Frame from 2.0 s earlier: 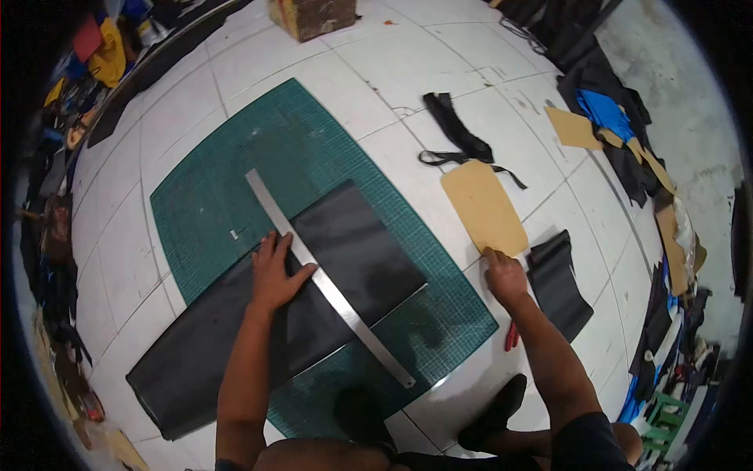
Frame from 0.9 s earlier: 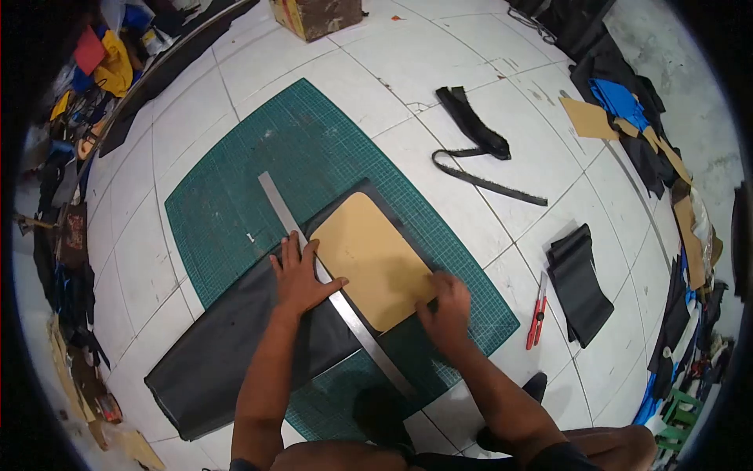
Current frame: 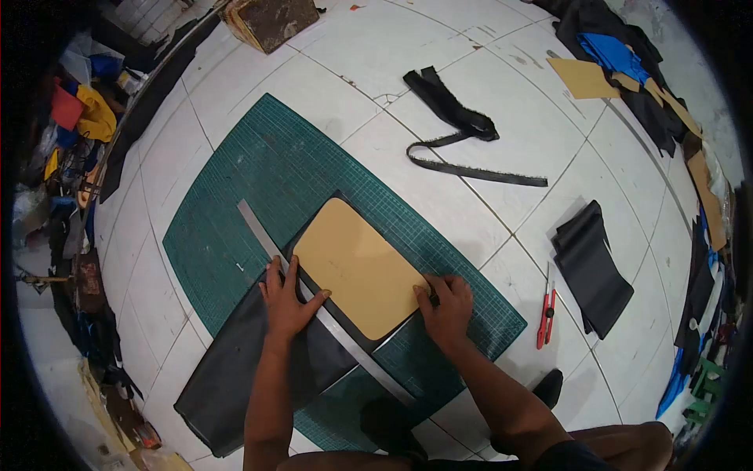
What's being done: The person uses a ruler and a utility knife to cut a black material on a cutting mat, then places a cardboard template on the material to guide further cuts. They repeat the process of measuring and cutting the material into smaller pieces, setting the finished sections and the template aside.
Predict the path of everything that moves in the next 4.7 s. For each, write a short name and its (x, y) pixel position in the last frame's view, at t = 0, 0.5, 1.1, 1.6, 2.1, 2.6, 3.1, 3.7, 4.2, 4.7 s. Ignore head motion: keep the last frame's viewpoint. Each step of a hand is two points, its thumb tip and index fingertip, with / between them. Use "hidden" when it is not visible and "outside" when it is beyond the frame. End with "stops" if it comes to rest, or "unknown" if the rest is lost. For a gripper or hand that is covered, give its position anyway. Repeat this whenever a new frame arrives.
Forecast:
long steel ruler: (318, 309) (319, 308) (320, 309) (319, 306) (314, 305) (306, 299) (313, 297) (313, 292) stops
left hand: (328, 295)/(293, 258) (328, 292)/(294, 255) (327, 292)/(295, 252) (328, 292)/(297, 252) (328, 292)/(293, 252) (325, 299)/(287, 257) (322, 318)/(284, 267) (321, 313)/(284, 260) unknown
right hand: (420, 292)/(429, 276) (421, 291)/(428, 275) (418, 290)/(432, 272) (417, 291)/(429, 275) (354, 293)/(330, 249) (364, 301)/(324, 258) (365, 304)/(321, 258) unknown

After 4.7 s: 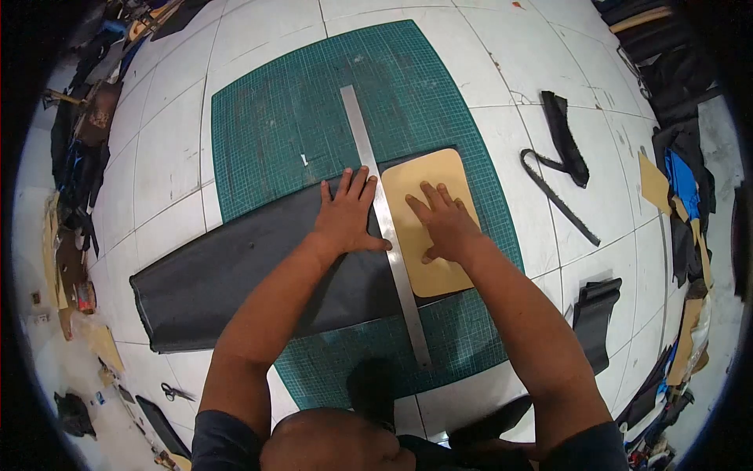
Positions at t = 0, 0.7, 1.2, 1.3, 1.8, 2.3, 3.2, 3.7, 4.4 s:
tan rounded cardboard template: (431, 221) (431, 221) (431, 221) (432, 221) (503, 199) stops
red utility knife: (555, 343) (555, 343) (555, 343) (555, 343) (555, 343) (559, 339) (388, 197) (398, 230) (447, 327)
left hand: (385, 251)/(370, 178) (387, 253)/(372, 189) (390, 268)/(374, 191) stops

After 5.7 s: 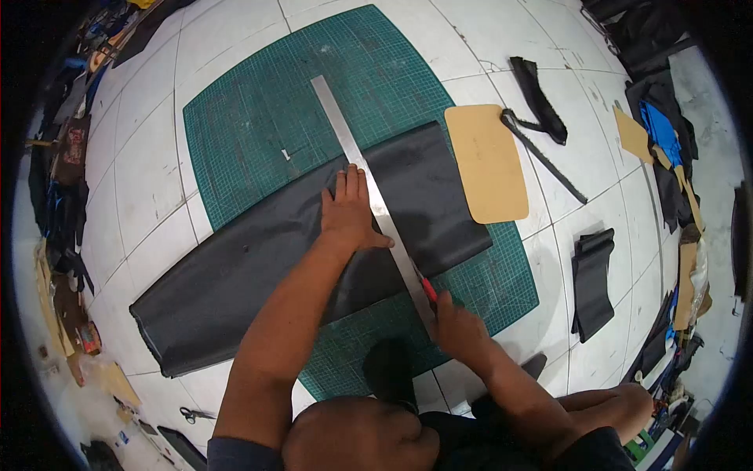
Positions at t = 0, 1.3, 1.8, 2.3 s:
long steel ruler: (376, 206) (371, 191) (374, 190) (371, 149)
red utility knife: (428, 290) (417, 302) (420, 300) (459, 285)
long folded black material sheet: (306, 250) (288, 257) (288, 254) (224, 295)
left hand: (389, 249)/(357, 171) (252, 339)/(258, 341) (251, 339)/(254, 333) (198, 339)/(202, 343)
right hand: (436, 319)/(444, 301) (418, 325)/(432, 309) (424, 326)/(434, 311) (452, 305)/(461, 288)

